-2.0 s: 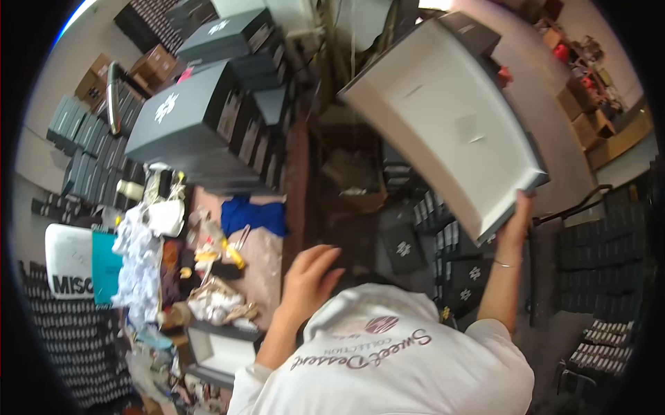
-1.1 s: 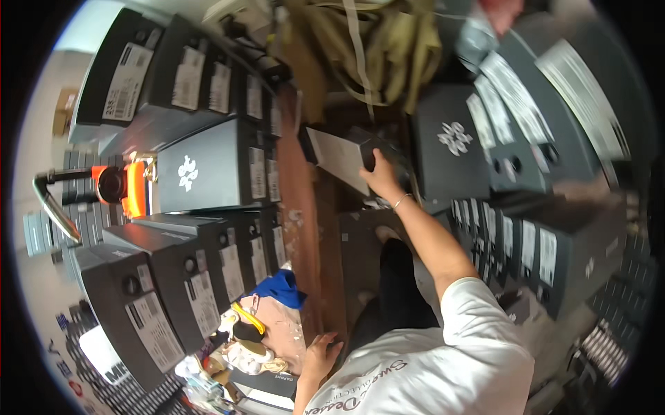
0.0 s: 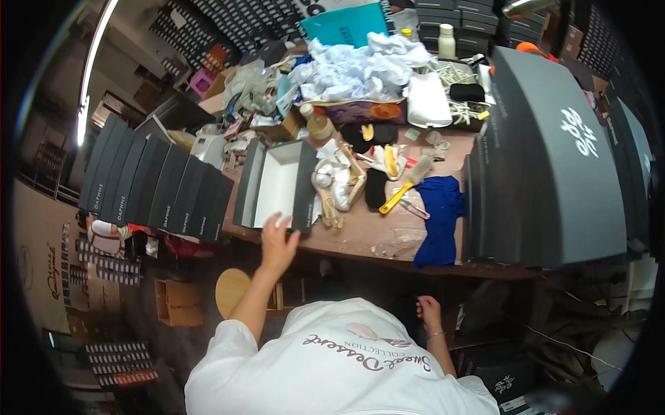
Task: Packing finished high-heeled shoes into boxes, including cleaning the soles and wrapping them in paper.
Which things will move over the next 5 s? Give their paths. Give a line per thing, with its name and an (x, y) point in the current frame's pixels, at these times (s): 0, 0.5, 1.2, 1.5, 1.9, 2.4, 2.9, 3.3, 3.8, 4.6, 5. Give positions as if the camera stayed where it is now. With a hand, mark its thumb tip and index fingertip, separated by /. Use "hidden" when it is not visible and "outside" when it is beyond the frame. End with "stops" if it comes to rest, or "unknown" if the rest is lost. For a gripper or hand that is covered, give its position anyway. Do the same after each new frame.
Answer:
gold high-heeled sandal: (326, 194) (338, 186) (303, 164) (273, 149) (285, 155) (308, 163) (293, 191) (295, 198) (290, 225) (293, 238) (278, 234)
blue cloth: (441, 218) (441, 218) (441, 218) (441, 218) (441, 218) (441, 218) (441, 218) (444, 216) (294, 189) (312, 187) (312, 206)
white cardboard heel protector: hidden hidden (322, 212) (281, 199) (272, 198) hidden hidden hidden hidden hidden hidden
left hand: (297, 235)/(288, 219) (226, 200)/(220, 187) (305, 213)/(313, 199) (286, 201)/(294, 198) (267, 194)/(274, 199) (269, 190)/(268, 175) (302, 158)/(328, 166) (306, 159)/(334, 170) (313, 182)/(327, 192) (312, 189)/(329, 198) (306, 187)/(321, 200)
right hand: (422, 296)/(419, 298) (336, 213)/(343, 201) (309, 189)/(309, 181) (279, 177)/(282, 164) (298, 175)/(298, 164) (316, 189)/(319, 182) (394, 213)/(404, 206) (455, 224)/(461, 221) (297, 184)/(305, 188) (300, 186)/(306, 193) (291, 181)/(300, 189)

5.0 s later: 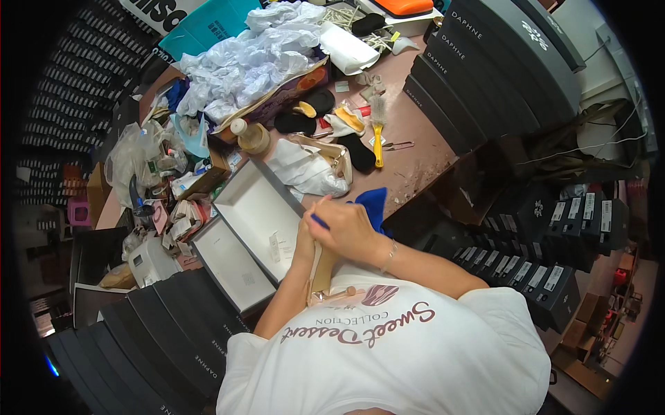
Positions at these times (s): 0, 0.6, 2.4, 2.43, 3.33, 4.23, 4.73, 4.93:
gold high-heeled sandal: (323, 268) (316, 247) (272, 217) stops
gold high-heeled sandal: (328, 156) (328, 156) (334, 157) (334, 157) (294, 260) (309, 268) (308, 276) (302, 271)
blue cloth: (366, 207) (344, 176) (395, 211) (395, 208) (346, 227) (303, 221) (335, 214) (291, 226)
left hand: (310, 202)/(331, 202) (303, 200)/(330, 197) (329, 151)/(328, 160) (322, 150)/(323, 157) (236, 285)/(255, 237) (284, 226)/(317, 220) (276, 227)/(298, 215) (267, 228)/(289, 214)
right hand: (311, 206)/(323, 206) (310, 197)/(323, 196) (390, 187)/(395, 195) (390, 184)/(395, 192) (333, 246)/(340, 234) (265, 211)/(276, 203) (273, 234)/(283, 224) (279, 236)/(287, 225)

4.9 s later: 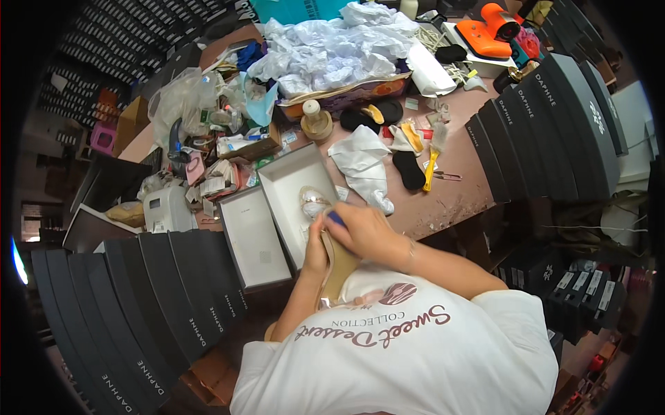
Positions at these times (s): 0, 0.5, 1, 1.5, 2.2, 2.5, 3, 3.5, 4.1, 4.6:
gold high-heeled sandal: (338, 266) (353, 256) (352, 245) (359, 256) (440, 200) (410, 198) (331, 207) (283, 230) (286, 221) (308, 230)
blue cloth: (338, 219) (376, 210) (361, 188) (327, 209) (477, 161) (458, 167) stops
white paper stuffing wad: (380, 203) (380, 203) (380, 203) (380, 203) (380, 203) (380, 202) (390, 196) (341, 168) (354, 209) (329, 241)
left hand: (313, 213)/(337, 207) (322, 213)/(347, 211) (313, 209)/(346, 202) (315, 215)/(341, 207) (337, 213)/(363, 199) (340, 238)/(352, 207) (306, 215)/(335, 183) (319, 189)/(325, 181) (307, 208)/(313, 188) (326, 221)/(337, 206)
right hand: (328, 224)/(337, 217) (337, 202)/(348, 197) (360, 163)/(366, 159) (324, 215)/(334, 209) (446, 150)/(454, 147) (391, 209)/(387, 195) (395, 204)/(389, 179) (340, 189)/(356, 143) (368, 237)/(355, 180) (345, 262)/(335, 225)

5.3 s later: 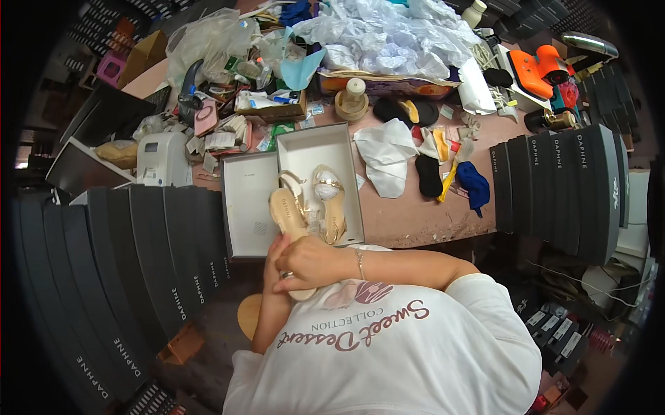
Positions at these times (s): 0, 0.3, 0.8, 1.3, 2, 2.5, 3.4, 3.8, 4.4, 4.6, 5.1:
gold high-heeled sandal: (330, 205) (325, 198) (321, 221) (325, 192) (334, 209) (319, 202) (310, 203) (358, 183) (351, 212) (357, 256) (362, 224)
gold high-heeled sandal: (291, 228) (253, 207) (250, 202) stops
white paper stuffing wad: (281, 233) (263, 232) (256, 230) (250, 228) stops
left hand: (283, 235)/(294, 225) (246, 206)/(247, 198) (253, 170)/(281, 174) (301, 186)/(323, 177) (326, 216)/(333, 201) (298, 194)/(330, 188) (280, 182)/(295, 173) (333, 167)/(339, 160) (248, 215)/(254, 215) (285, 186)/(304, 185) (334, 187)/(362, 187)
right hand: (284, 292)/(292, 268) (323, 222)/(323, 201) (373, 241)/(339, 225) (342, 238)/(340, 204) (330, 266)/(335, 234) (321, 258)/(332, 243) (422, 252)/(422, 252) (493, 250)/(496, 251) (385, 225)/(366, 197) (369, 229)/(342, 219) (443, 154)/(447, 144)

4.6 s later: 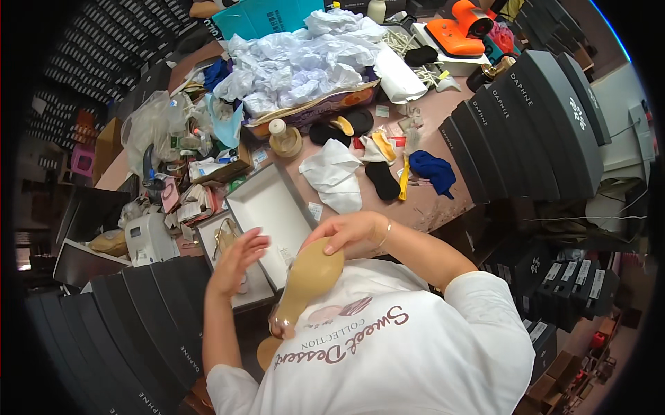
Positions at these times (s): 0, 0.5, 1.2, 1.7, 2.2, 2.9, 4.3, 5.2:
gold high-heeled sandal: (306, 282) (307, 240) (285, 271) (284, 295) (271, 271) (234, 217) (224, 250) (265, 273)
small yellow and white sponge: (383, 145) (382, 145) (308, 251) (285, 267) (313, 188) (273, 126) (293, 192) (295, 274)
left hand: (238, 238)/(260, 232) (282, 226)/(312, 216) (282, 236)/(302, 220) (278, 247)/(298, 226) (276, 240)/(299, 219) (244, 208)/(265, 192) (251, 233)/(270, 210) (268, 241)/(286, 218)
right hand: (323, 254)/(300, 252) (389, 154)/(390, 143) (313, 256)/(318, 248) (294, 284)/(301, 275) (318, 187)/(315, 190) (280, 135)/(269, 122) (299, 182)/(293, 178) (311, 281)/(309, 275)

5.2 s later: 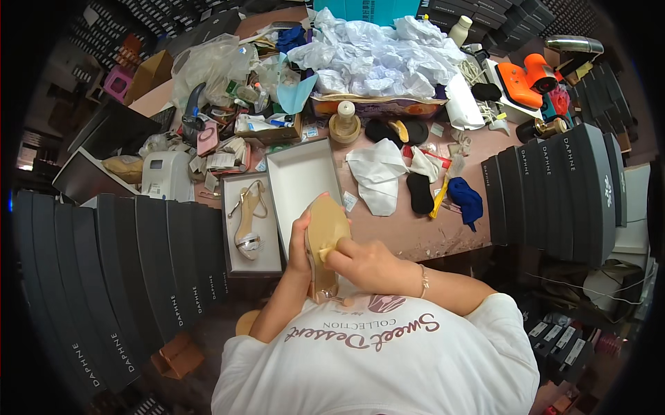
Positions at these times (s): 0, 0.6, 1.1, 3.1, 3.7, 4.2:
gold high-heeled sandal: (326, 244) (335, 251) (325, 247) (282, 199) stops
gold high-heeled sandal: (247, 221) (247, 221) (247, 221) (247, 221) (267, 223) (317, 250)
white paper stuffing wad: (247, 244) (247, 244) (247, 244) (247, 244) (276, 242) hidden
small yellow and white sponge: (327, 254) (317, 200) (318, 202) (341, 194) (329, 201) (328, 276)
left hand: (307, 214)/(329, 197) (309, 210)/(339, 200) (295, 209)/(323, 199) (268, 190)/(258, 179) (241, 205)/(267, 192) (288, 224)/(319, 223)
right hand: (338, 266)/(338, 259) (321, 223)/(323, 213) (329, 265)/(332, 256) (346, 199)/(349, 194) (337, 209)/(340, 208) (346, 282)/(343, 277)

